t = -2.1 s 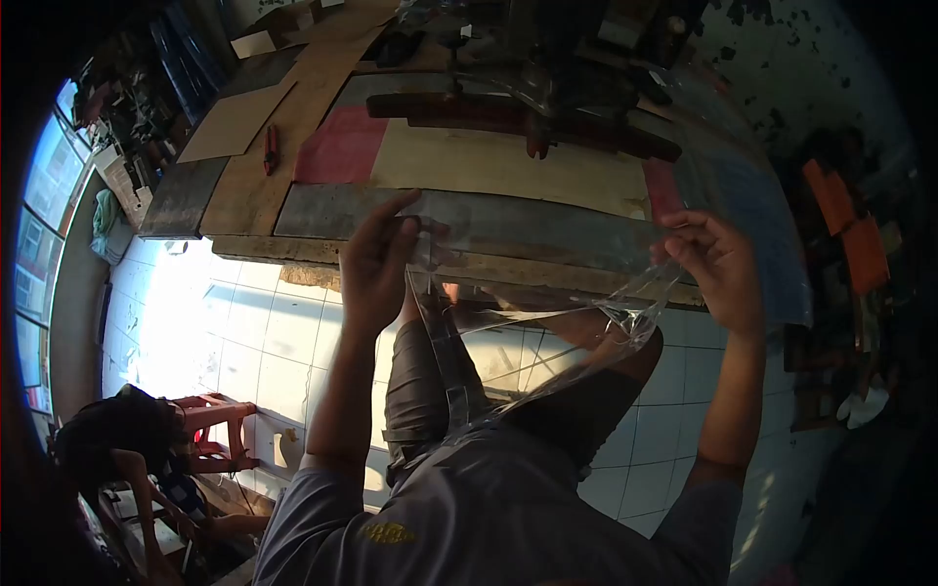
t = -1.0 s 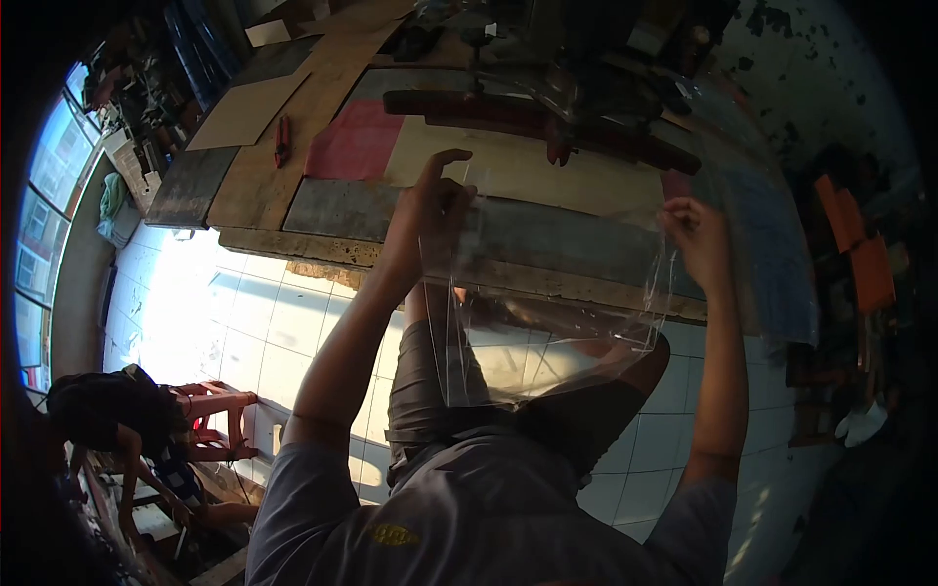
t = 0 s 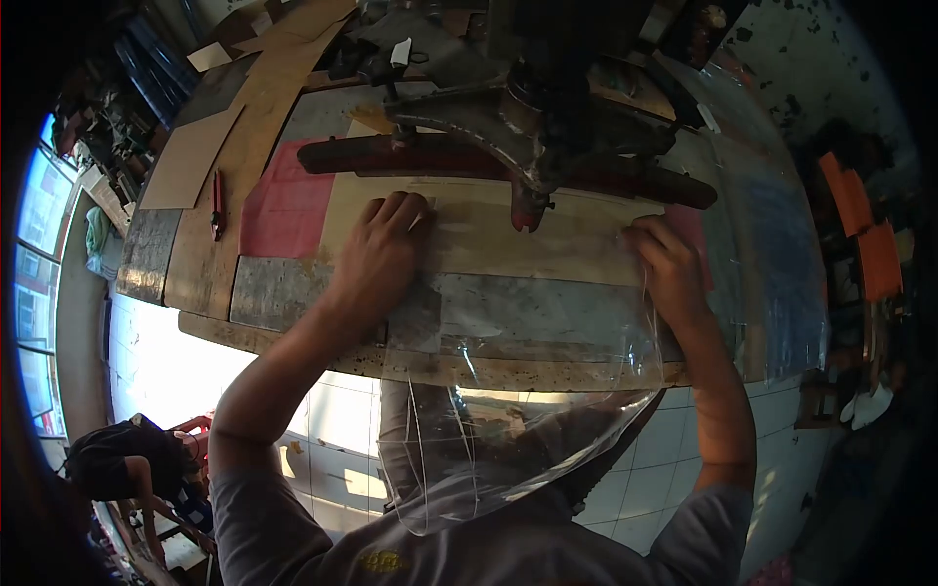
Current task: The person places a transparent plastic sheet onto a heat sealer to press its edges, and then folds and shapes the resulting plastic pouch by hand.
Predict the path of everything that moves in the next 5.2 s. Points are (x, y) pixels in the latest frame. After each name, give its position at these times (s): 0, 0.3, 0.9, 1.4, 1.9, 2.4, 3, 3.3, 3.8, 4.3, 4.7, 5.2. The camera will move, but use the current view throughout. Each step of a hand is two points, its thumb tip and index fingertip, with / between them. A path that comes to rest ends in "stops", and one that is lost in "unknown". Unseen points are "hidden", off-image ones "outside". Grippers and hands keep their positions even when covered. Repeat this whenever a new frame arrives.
transparent plastic pouch: (520, 352) (526, 351) (535, 335) (541, 322) (526, 320) (518, 323) (520, 322) (520, 320) (521, 316) (527, 314) (530, 333) (530, 333)
left hand: (417, 241)/(431, 214) (422, 253)/(432, 216) (434, 238)/(437, 203) (432, 238)/(436, 201) (431, 242)/(426, 204) (427, 244)/(420, 202) (428, 243)/(421, 202) (427, 243)/(420, 204) (427, 244)/(419, 207) (426, 246)/(423, 210) (332, 338)/(329, 302) (342, 309)/(337, 273)
right hand: (635, 252)/(629, 238) (643, 267)/(633, 246) (648, 250)/(634, 222) (647, 251)/(635, 223) (647, 243)/(629, 218) (644, 241)/(627, 216) (644, 242)/(628, 218) (646, 240)/(629, 217) (647, 243)/(631, 221) (649, 247)/(634, 222) (698, 321)/(696, 300) (695, 281)/(692, 259)

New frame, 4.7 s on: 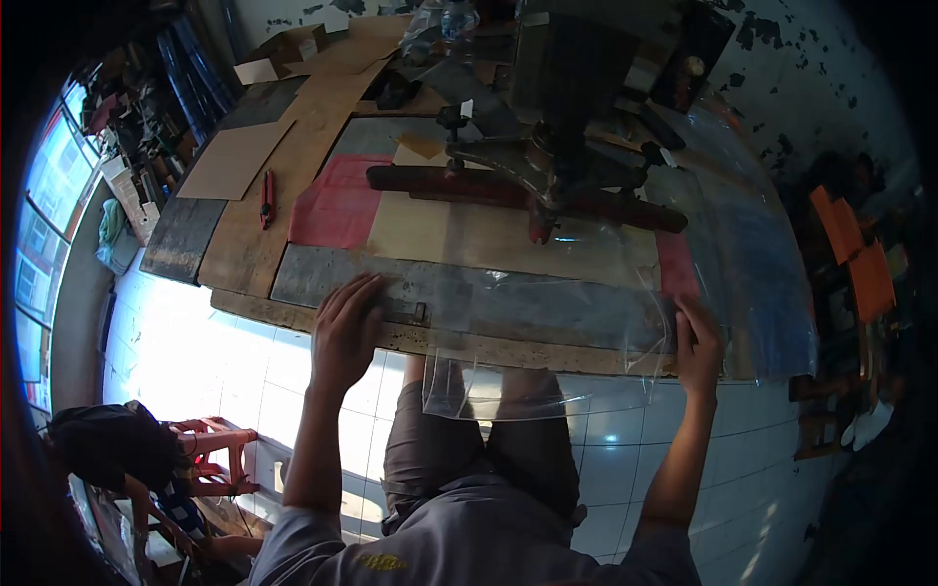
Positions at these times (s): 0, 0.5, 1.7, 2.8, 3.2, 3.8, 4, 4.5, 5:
left hand: (377, 310)/(379, 280) (395, 279)/(394, 251) (474, 277)/(482, 221) unknown
right hand: (684, 314)/(682, 297) (677, 274)/(674, 259) (619, 260)/(622, 242) (620, 261)/(623, 242) (622, 259)/(624, 236) (621, 257)/(626, 240) (622, 257)/(627, 241) (660, 290)/(654, 280) (679, 310)/(677, 303)

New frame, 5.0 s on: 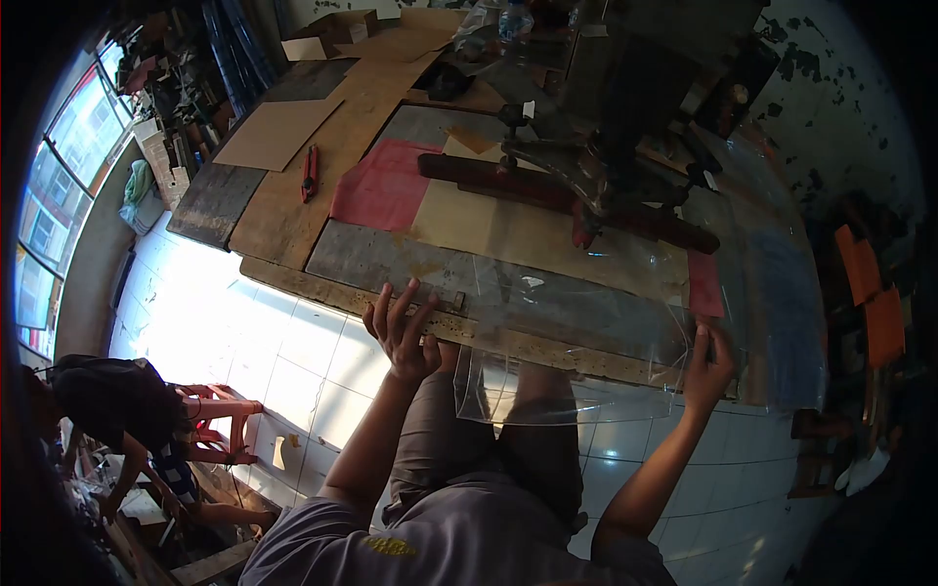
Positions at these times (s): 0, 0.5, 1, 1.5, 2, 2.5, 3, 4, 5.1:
transparent plastic pouch: (577, 319) (577, 319) (577, 319) (577, 319) (577, 319) (572, 326) (567, 343) (579, 371) (577, 375)
left hand: (432, 329)/(432, 296) (433, 334)/(431, 299) (434, 333)/(431, 300) (434, 334)/(430, 302) (435, 333)/(432, 300) (433, 332)/(432, 298) (427, 354)/(429, 305) (479, 309)/(467, 269) (481, 299)/(474, 254)
right hand: (704, 328)/(702, 321) (705, 328)/(702, 322) (706, 328)/(702, 323) (707, 329)/(703, 324) (705, 329)/(702, 325) (699, 307)/(697, 301) (682, 321)/(682, 328) (698, 379)/(690, 373) (702, 387)/(693, 383)

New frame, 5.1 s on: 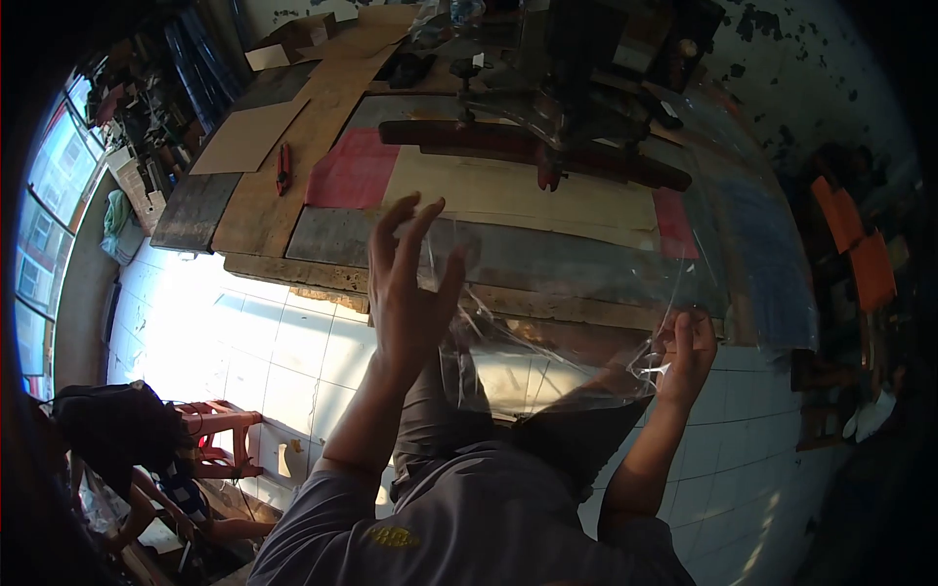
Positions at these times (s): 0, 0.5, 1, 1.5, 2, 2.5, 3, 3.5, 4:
transparent plastic pouch: (554, 315) (548, 331) (528, 354) (515, 350) (515, 349) (512, 362) (513, 370) (520, 402) (527, 401)
left hand: (449, 245)/(435, 198) (551, 345)/(532, 303) (522, 331)/(584, 360) (537, 370)/(574, 334) (554, 387)/(586, 350) (551, 361)/(554, 351) (560, 343)/(553, 335) (570, 359)/(579, 342) (554, 349)/(546, 334)
right hand: (684, 316)/(675, 315) (640, 330)/(646, 333) (612, 350)/(624, 344) (598, 373)/(618, 357) (596, 370)/(617, 353) (605, 369)/(614, 359) (588, 383)/(592, 366) (576, 362)/(594, 338) (602, 332)/(604, 330)

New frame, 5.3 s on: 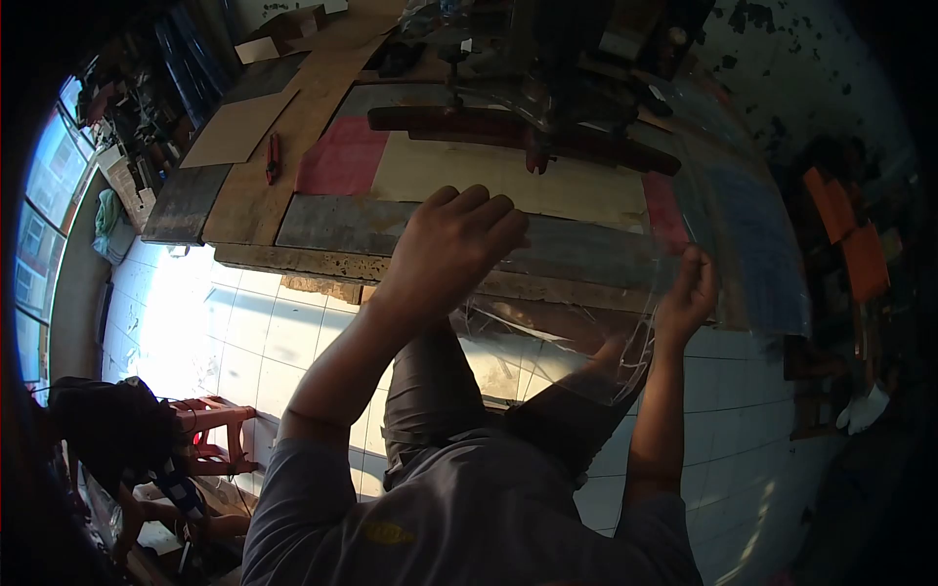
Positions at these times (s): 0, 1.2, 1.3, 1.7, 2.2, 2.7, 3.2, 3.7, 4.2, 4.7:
transparent plastic pouch: (564, 305) (550, 299) (552, 294) (546, 301) (542, 325) (546, 320) (544, 320) (542, 320) (514, 320) (509, 317)
left hand: (518, 249)/(508, 240) (466, 240)/(471, 232) (472, 234)/(475, 235) (489, 236)/(484, 231) (487, 239)/(489, 231) (487, 233)/(488, 231) (489, 235)/(487, 235) (480, 227)/(478, 230) (420, 196)/(428, 195) (398, 186)/(408, 188)
right hand: (692, 250)/(678, 250) (666, 251)/(649, 262) (669, 253)/(652, 264) (629, 262)/(641, 227) (593, 281)/(600, 269) (594, 278)/(603, 268) (597, 278)/(603, 268) (594, 279)/(599, 262) (602, 292)/(599, 249) (621, 288)/(621, 283)

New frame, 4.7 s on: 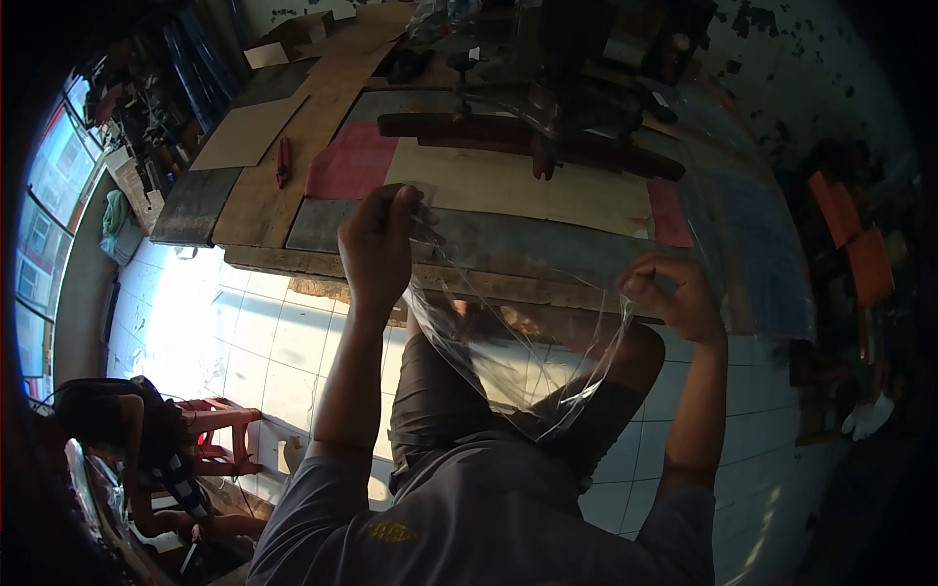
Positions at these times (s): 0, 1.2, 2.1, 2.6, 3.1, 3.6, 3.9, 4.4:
transparent plastic pouch: (516, 319) (540, 300) (543, 298) (543, 321) (539, 303) (546, 288) (537, 273) (538, 259)
left hand: (409, 191)/(418, 193) (402, 212)/(406, 217) (415, 214)/(414, 213) (439, 266)/(439, 264) (453, 285)/(449, 285) (440, 210)/(440, 218) (450, 167)/(439, 173) (450, 172)/(447, 173)
right hand: (626, 292)/(626, 287) (652, 252)/(664, 248) (655, 250)/(655, 241) (654, 283)/(649, 278) (642, 295)/(642, 290) (664, 244)/(660, 246) (615, 192)/(621, 198) (610, 195)/(616, 189)

